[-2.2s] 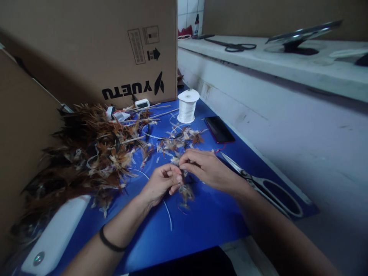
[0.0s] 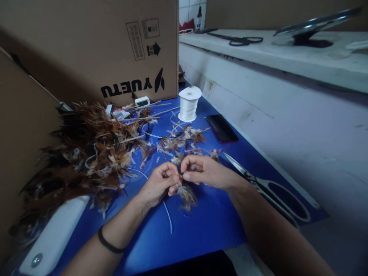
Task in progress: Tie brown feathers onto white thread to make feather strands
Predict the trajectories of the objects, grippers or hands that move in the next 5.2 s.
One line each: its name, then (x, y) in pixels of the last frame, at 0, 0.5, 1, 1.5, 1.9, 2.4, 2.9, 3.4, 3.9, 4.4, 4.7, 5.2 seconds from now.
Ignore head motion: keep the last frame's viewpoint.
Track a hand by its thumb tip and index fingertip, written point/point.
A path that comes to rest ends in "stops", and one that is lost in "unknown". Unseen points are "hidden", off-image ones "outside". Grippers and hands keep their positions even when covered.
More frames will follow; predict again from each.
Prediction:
small brown feather bunch: (186, 192) (185, 193) (185, 193) (185, 193) (189, 188) (185, 183) (184, 182) (183, 180) (183, 179) (185, 180) (184, 180) (188, 179)
right hand: (182, 176)/(184, 175) (185, 173)/(187, 171) (185, 173)/(188, 174) (183, 178)/(183, 176) (185, 176)/(185, 177) (185, 180)/(185, 181) (183, 180)/(184, 183) (186, 183)/(187, 185) (189, 181)/(188, 181) (186, 175)/(187, 176) (187, 179)/(189, 180) (184, 169)/(185, 169)

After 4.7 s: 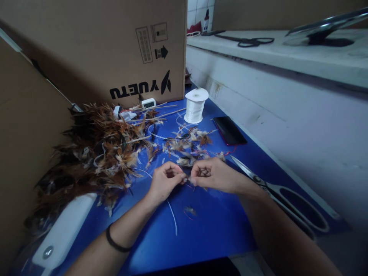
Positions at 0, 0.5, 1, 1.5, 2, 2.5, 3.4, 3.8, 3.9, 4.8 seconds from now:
small brown feather bunch: (190, 182) (194, 180) (195, 182) (195, 184) (193, 184) (191, 183) (184, 180) (184, 183) (184, 183) (182, 173)
left hand: (187, 175)/(181, 173) (186, 174)/(181, 173) (186, 175)/(181, 174) (185, 175)/(181, 172) (185, 174)/(180, 171) (182, 175)/(182, 173) (179, 172)/(177, 168) stops
right hand: (194, 181)/(195, 182) (191, 171)/(191, 170) (188, 176)/(190, 170) (187, 178)/(190, 167) (189, 177)/(192, 166) (189, 177)/(191, 166) (186, 172)/(184, 170) (182, 177)/(185, 173) (183, 177)/(185, 174) (189, 169)/(185, 172)

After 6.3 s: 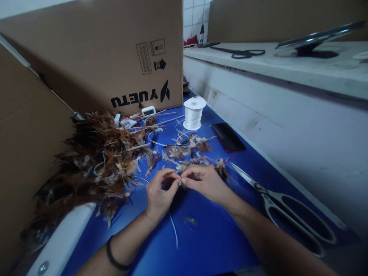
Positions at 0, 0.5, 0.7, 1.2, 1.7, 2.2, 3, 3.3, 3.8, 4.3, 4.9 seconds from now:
small brown feather bunch: (182, 185) (183, 185) (184, 184) (189, 182) (188, 179) (188, 179) (185, 177) (184, 178) stops
left hand: (178, 181)/(174, 171) (180, 181)/(174, 171) (179, 179)/(173, 170) (177, 175)/(169, 168) (176, 174)/(173, 170) (178, 175)/(178, 175) (177, 173)/(174, 176) stops
right hand: (182, 180)/(182, 180) (187, 178)/(187, 181) (188, 177)/(187, 180) (192, 174)/(191, 177) (192, 173)/(193, 176) (192, 172)/(192, 176) (190, 173)/(191, 178) (190, 175)/(190, 179) (188, 176)/(190, 181) (188, 176)/(187, 180) (187, 177)/(188, 183)

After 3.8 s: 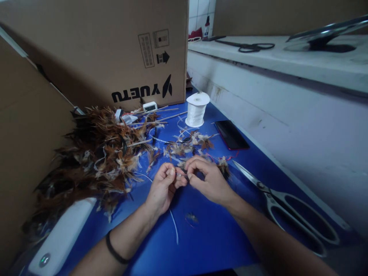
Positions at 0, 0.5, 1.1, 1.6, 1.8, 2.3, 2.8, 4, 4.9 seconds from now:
left hand: (177, 169)/(174, 172) (176, 168)/(174, 172) (177, 169)/(174, 173) (177, 169)/(174, 172) (180, 171)/(178, 174) (183, 172)/(177, 173) (186, 175)/(183, 176) (183, 178)/(184, 178) (184, 177)/(183, 180)
right hand: (190, 173)/(192, 178) (190, 173)/(189, 177) (189, 175)/(190, 181) (190, 175)/(190, 179) (191, 175)/(190, 179) (191, 175)/(191, 180) (189, 175)/(188, 179) (188, 174)/(188, 180) (189, 174)/(183, 173)

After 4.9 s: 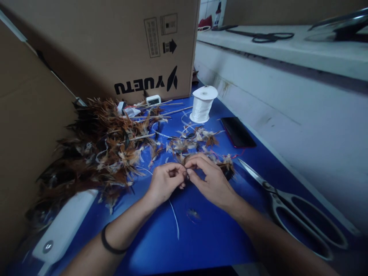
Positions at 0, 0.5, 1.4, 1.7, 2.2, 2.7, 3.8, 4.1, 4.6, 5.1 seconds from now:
small brown feather bunch: (187, 174) (189, 174) (189, 170) (186, 164) (185, 164) (184, 165) (186, 166) (187, 167) (188, 171) (189, 189)
left hand: (188, 173)/(186, 176) (190, 171)/(188, 173) (190, 171)/(185, 172) (188, 169)/(184, 171) (187, 169)/(183, 170) (187, 170)/(183, 170) (186, 172)/(183, 171) (185, 172)/(184, 171) (186, 173)/(185, 171) (187, 172)/(185, 168)
right hand: (192, 170)/(186, 169) (195, 169)/(188, 168) (193, 168)/(192, 171) (191, 173)/(189, 177) (190, 174)/(188, 175) (188, 175)/(184, 178) (191, 172)/(190, 173) (191, 173)/(190, 173) (191, 173)/(189, 165) (190, 174)/(185, 172)

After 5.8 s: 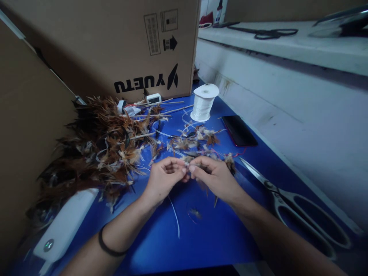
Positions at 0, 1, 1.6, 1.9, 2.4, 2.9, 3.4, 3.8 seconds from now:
left hand: (188, 169)/(186, 166) (187, 166)/(187, 170) (192, 172)/(190, 175) (189, 169)/(187, 176) (186, 164)/(184, 170) (184, 162)/(182, 165) (184, 162)/(181, 166) (189, 169)/(187, 171)
right hand: (190, 167)/(190, 171) (192, 165)/(196, 172) (192, 164)/(195, 170) (193, 163)/(197, 169) (192, 166)/(193, 174) (191, 166)/(189, 173) (189, 172)/(191, 181) (186, 177)/(189, 184)

